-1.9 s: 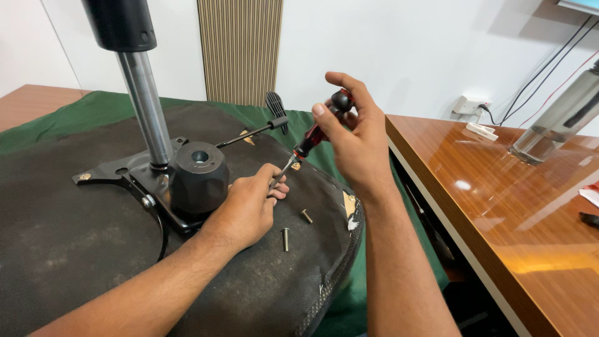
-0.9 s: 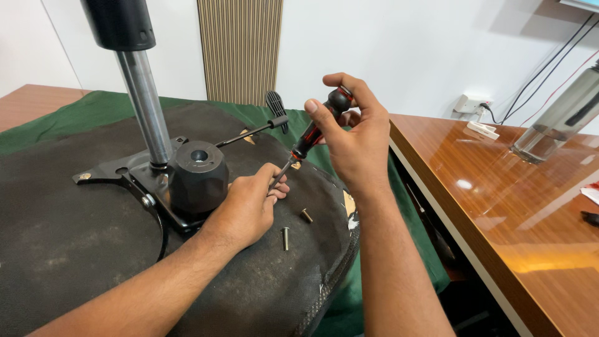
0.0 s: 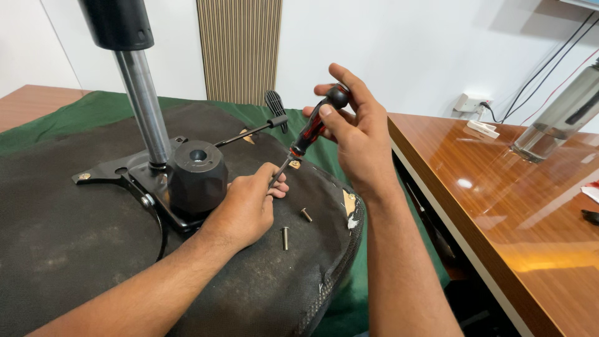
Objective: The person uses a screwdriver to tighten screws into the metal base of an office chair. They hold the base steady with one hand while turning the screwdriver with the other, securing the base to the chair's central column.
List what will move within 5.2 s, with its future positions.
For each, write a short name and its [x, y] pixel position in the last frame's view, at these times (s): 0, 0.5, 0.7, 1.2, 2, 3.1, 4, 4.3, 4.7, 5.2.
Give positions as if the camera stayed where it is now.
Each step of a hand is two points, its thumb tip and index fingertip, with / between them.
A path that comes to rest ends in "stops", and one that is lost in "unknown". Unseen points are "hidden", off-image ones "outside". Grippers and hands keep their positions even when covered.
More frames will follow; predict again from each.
right hand: [325, 108]/[334, 68] [324, 108]/[334, 66] [313, 108]/[324, 68] [323, 112]/[334, 68] [312, 111]/[329, 83] [319, 108]/[327, 71] [307, 102]/[320, 74] [322, 110]/[322, 65] [314, 108]/[320, 65] [315, 105]/[324, 59]

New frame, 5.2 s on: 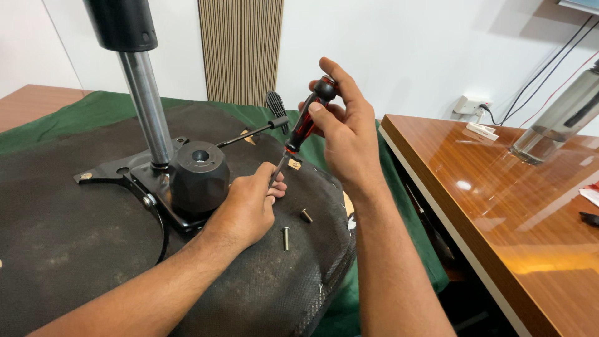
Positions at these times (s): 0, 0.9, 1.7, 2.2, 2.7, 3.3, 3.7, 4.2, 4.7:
right hand: [315, 107]/[325, 61] [309, 108]/[324, 74] [316, 112]/[328, 64] [318, 108]/[326, 63] [310, 114]/[324, 78] [309, 112]/[325, 79] [316, 113]/[325, 74] [321, 114]/[331, 67] [319, 117]/[324, 71]

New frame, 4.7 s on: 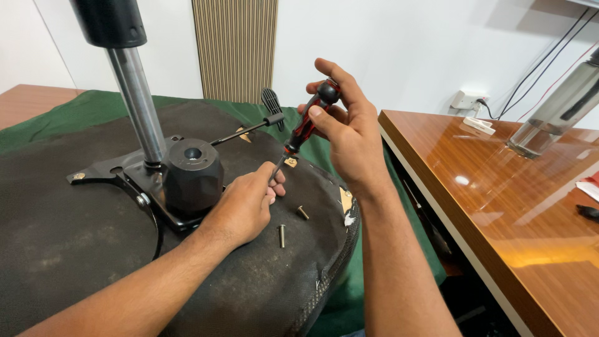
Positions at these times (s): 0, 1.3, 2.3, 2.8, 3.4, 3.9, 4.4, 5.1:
left hand: [271, 192]/[278, 183] [265, 193]/[274, 185] [258, 199]/[274, 185] [258, 200]/[273, 184] [265, 193]/[273, 187] [260, 195]/[272, 186] stops
right hand: [315, 112]/[320, 65] [312, 115]/[320, 75] [316, 105]/[323, 63] [315, 98]/[324, 54] [312, 106]/[313, 59] [306, 104]/[314, 59] [298, 116]/[307, 71] [311, 100]/[316, 55]

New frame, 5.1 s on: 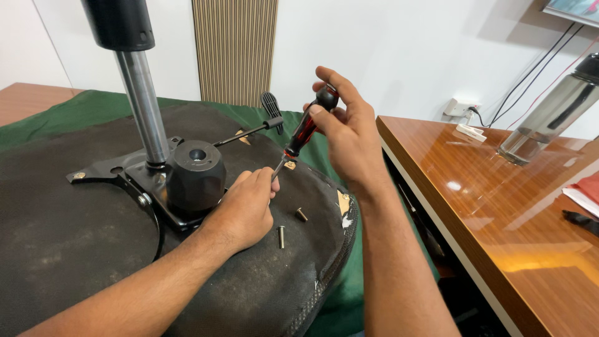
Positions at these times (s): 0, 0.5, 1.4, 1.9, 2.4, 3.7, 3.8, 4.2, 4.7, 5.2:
right hand: [312, 106]/[317, 63] [304, 108]/[315, 82] [310, 113]/[312, 65] [304, 104]/[314, 74] [296, 106]/[309, 81] [298, 106]/[306, 76] [304, 104]/[310, 74] [290, 113]/[300, 73] [296, 106]/[301, 66] [305, 104]/[307, 63]

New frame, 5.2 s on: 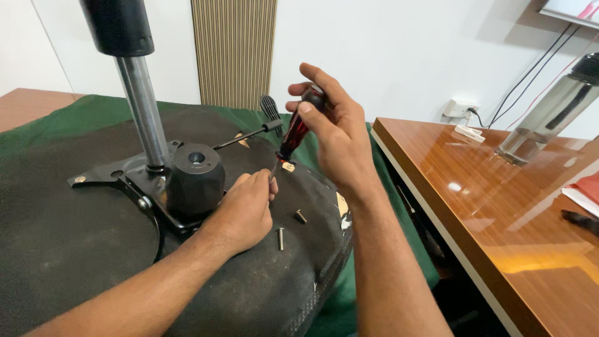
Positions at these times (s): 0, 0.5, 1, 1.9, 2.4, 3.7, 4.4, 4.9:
right hand: [302, 108]/[303, 68] [301, 103]/[305, 80] [290, 112]/[295, 87] [292, 101]/[298, 77] [280, 109]/[297, 82] [290, 105]/[299, 90] [297, 93]/[307, 79] [295, 110]/[300, 75]

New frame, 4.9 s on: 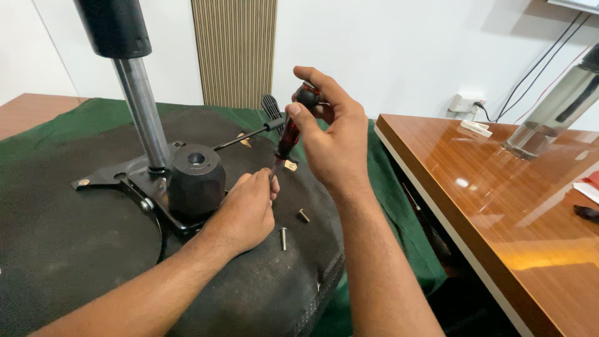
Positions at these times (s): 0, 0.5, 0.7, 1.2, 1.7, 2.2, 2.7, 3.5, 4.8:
right hand: [293, 108]/[297, 71] [293, 107]/[297, 72] [298, 111]/[295, 67] [295, 102]/[300, 74] [283, 113]/[288, 78] [290, 119]/[292, 70] [274, 110]/[291, 82] [297, 99]/[303, 80] [279, 109]/[295, 87]

